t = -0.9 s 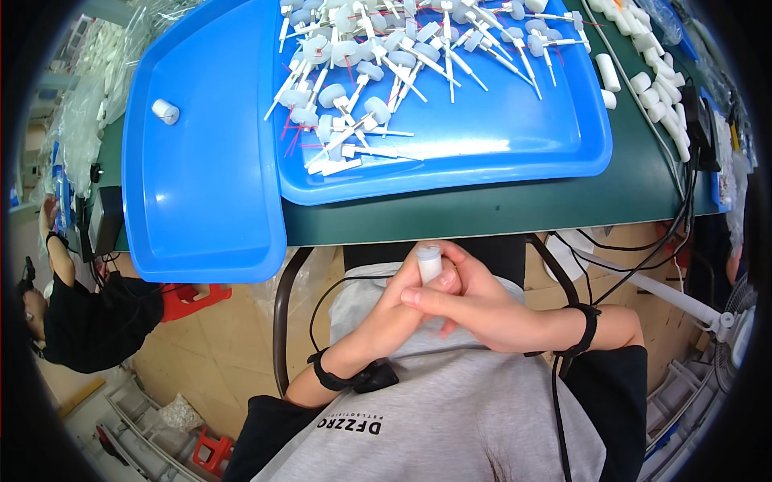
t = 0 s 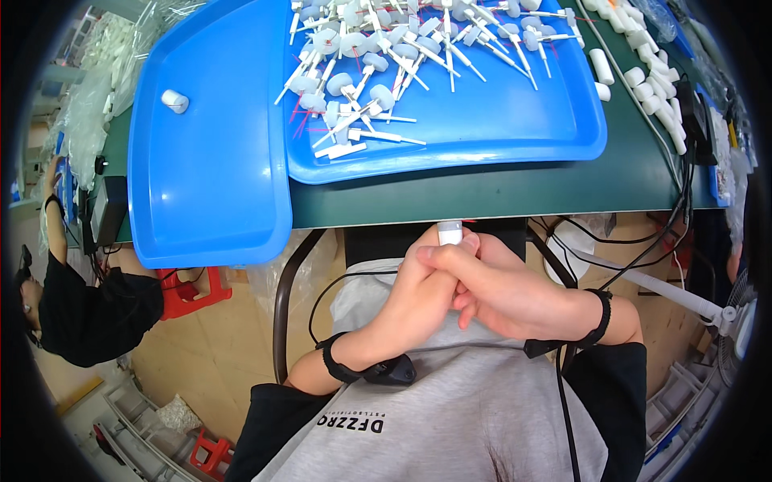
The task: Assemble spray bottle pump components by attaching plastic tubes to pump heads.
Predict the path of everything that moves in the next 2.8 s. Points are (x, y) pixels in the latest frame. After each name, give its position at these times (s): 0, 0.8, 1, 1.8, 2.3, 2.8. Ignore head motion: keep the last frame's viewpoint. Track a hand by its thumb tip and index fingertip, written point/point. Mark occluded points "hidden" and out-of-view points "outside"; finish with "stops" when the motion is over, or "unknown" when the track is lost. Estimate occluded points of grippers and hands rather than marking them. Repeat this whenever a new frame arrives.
white pump head assembly with cap: (450, 235) (240, 87) stops
left hand: (469, 242)/(473, 247) (330, 268)/(358, 190) (407, 297)/(451, 237) (433, 214)/(456, 203) (426, 212)/(451, 205) (473, 253)/(500, 237)
right hand: (427, 254)/(428, 267) (464, 68)/(470, 46) (441, 51)/(445, 14) outside outside outside

